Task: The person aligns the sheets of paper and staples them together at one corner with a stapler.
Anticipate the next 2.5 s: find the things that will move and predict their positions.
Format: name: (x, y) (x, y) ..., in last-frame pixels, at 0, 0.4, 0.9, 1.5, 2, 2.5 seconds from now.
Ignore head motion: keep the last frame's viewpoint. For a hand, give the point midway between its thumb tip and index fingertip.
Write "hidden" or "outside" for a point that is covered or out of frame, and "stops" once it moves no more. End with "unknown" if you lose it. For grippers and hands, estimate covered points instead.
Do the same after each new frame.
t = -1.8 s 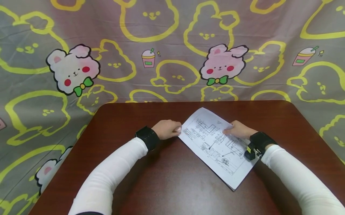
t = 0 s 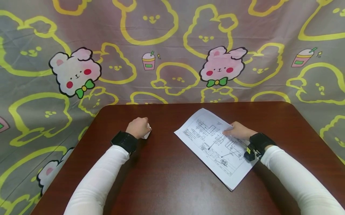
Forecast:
stack of printed paper sheets: (217, 146) (217, 146) (216, 145) (213, 139) (208, 137) (203, 141)
left hand: (143, 125) (143, 126) (149, 125) (174, 134) (177, 132) (172, 131)

